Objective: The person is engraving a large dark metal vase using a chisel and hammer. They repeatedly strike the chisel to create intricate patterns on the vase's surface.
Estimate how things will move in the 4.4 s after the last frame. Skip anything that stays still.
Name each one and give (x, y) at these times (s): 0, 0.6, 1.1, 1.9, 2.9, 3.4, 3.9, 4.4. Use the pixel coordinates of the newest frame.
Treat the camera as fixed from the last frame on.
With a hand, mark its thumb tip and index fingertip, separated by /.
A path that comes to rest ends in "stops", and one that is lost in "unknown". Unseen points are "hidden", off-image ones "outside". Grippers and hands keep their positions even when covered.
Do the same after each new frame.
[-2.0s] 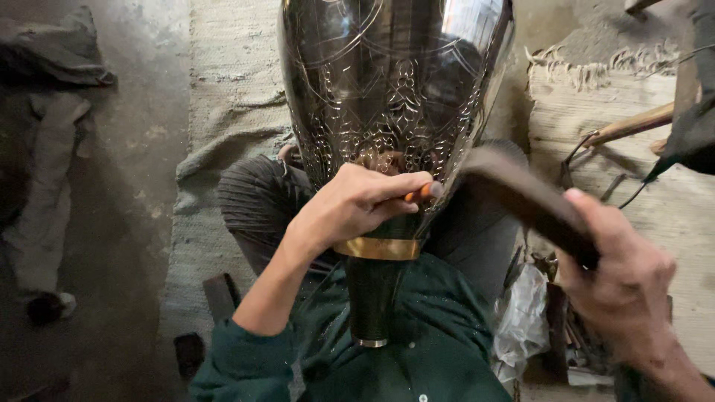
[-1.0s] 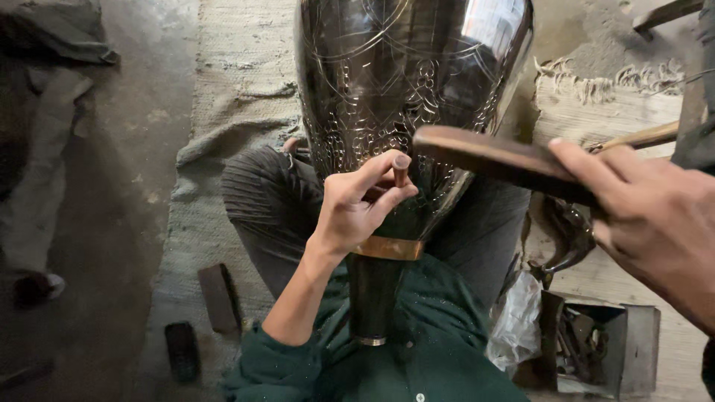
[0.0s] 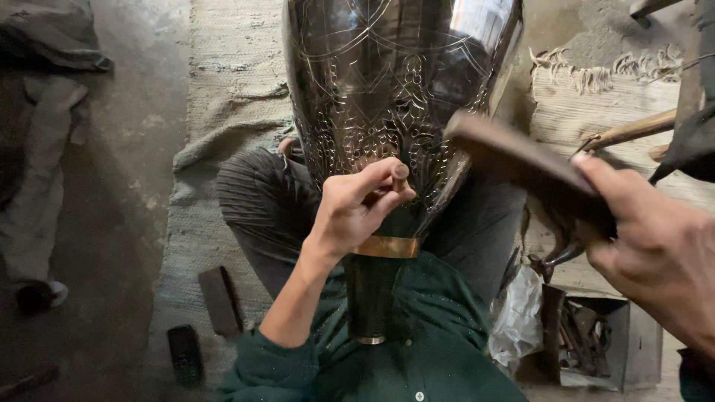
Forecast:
small orange-handled chisel: (399, 179) (413, 181) (401, 189) (395, 195) (459, 209) (461, 204) (460, 204) (411, 174)
flat wooden mallet: (536, 171) (519, 173) (488, 173) (505, 169) (543, 252) (504, 243) (561, 257) (531, 201)
left hand: (406, 192)/(408, 169) (415, 199)/(414, 174) (410, 201)/(402, 183) (415, 199)/(401, 192) (440, 218)/(473, 199) (443, 219)/(475, 198) (440, 215)/(469, 197) (418, 193)/(418, 163)
right hand: (589, 232)/(576, 157) (592, 213)/(562, 146) (591, 210)/(554, 146) (604, 204)/(551, 146) (531, 276)/(556, 248) (509, 279)/(533, 245) (535, 263)/(560, 249) (559, 233)/(555, 179)

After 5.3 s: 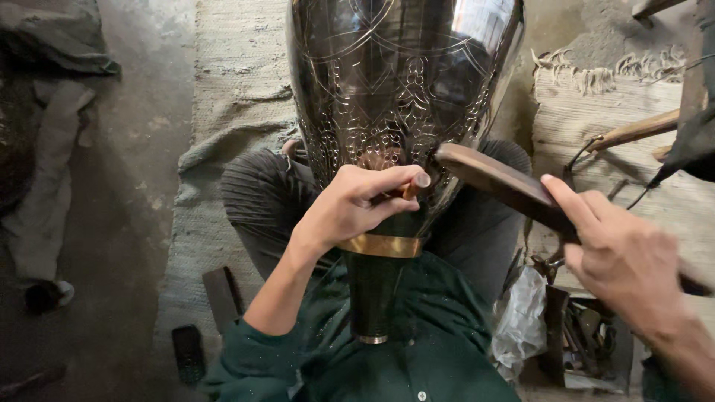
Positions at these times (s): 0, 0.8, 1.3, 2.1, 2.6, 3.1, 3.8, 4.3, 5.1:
small orange-handled chisel: (414, 186) (412, 194) (402, 195) (385, 195) (387, 186) (436, 197) (438, 203) (396, 199) (366, 159)
flat wooden mallet: (531, 201) (511, 198) (452, 185) (505, 203) (522, 176) (552, 201) (535, 229) (506, 247) (509, 251)
left hand: (409, 209)/(418, 179) (416, 208)/(421, 180) (395, 201)/(383, 191) (407, 198)/(399, 182) (410, 193)/(397, 178) (426, 215)/(442, 191) (428, 216)/(452, 193) (393, 196)/(401, 179) (377, 165)/(366, 131)
right hand: (572, 239)/(551, 175) (583, 245)/(555, 175) (566, 205)/(505, 159) (607, 242)/(556, 175) (577, 218)/(567, 147) (576, 249)/(577, 191) (562, 264)/(572, 216) (537, 280)/(539, 238) (487, 257)/(513, 216)

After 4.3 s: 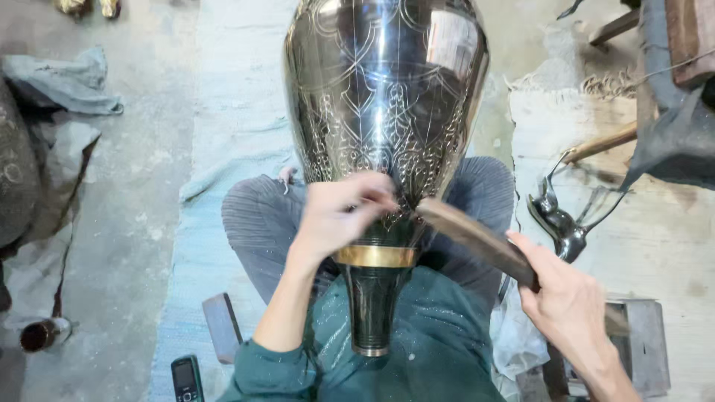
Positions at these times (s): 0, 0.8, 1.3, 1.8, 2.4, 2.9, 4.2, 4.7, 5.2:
small orange-handled chisel: (385, 203) (356, 169) (397, 148) (417, 157) (445, 183) (446, 172) (400, 152) (380, 169) (399, 140)
flat wooden mallet: (492, 248) (497, 254) (496, 186) (522, 153) (530, 236) (501, 244) (503, 156) (484, 155) (529, 112)
left hand: (383, 201)/(388, 185) (366, 173)/(355, 144) (407, 168)/(400, 127) (416, 178)/(424, 134) (428, 198)/(461, 172) (434, 189)/(463, 158) (404, 167)/(408, 125) (392, 170)/(381, 146) (407, 157)/(404, 116)
right hand: (522, 278)/(521, 238) (476, 260)/(499, 221) (501, 223)/(511, 194) (551, 189)/(561, 143) (516, 265)/(539, 244) (495, 281)/(513, 249) (576, 187)/(557, 135) (562, 170)/(533, 116) (557, 159)/(556, 106)

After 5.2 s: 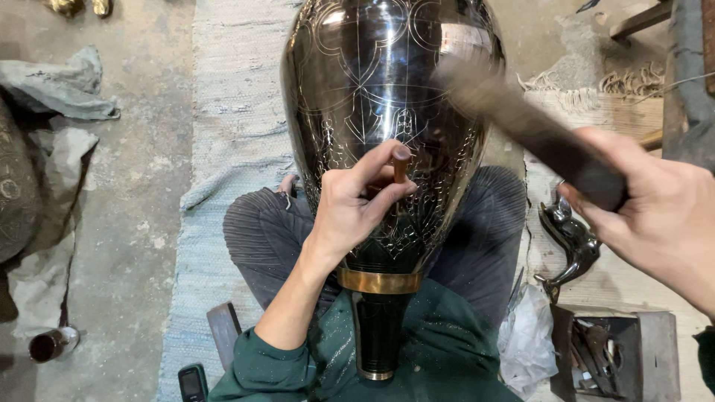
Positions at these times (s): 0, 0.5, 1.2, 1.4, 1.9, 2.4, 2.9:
small orange-handled chisel: (400, 166) (416, 172) (430, 191) (434, 196) (447, 225) (414, 190) (418, 203)
flat wooden mallet: (542, 136) (578, 142) (509, 221) (511, 234) (566, 269) (522, 203) (515, 208)
left hand: (409, 183)/(406, 142) (417, 196)/(422, 153) (420, 214)/(447, 175) (424, 215)/(454, 177) (430, 235)/(467, 217) (413, 208)/(423, 173) (413, 221)/(428, 194)
right hand: (571, 188)/(571, 132) (576, 195)/(582, 140) (518, 257)/(528, 226) (506, 267)/(530, 241) (523, 276)/(552, 265) (578, 245)/(563, 190) (578, 244)/(567, 197)

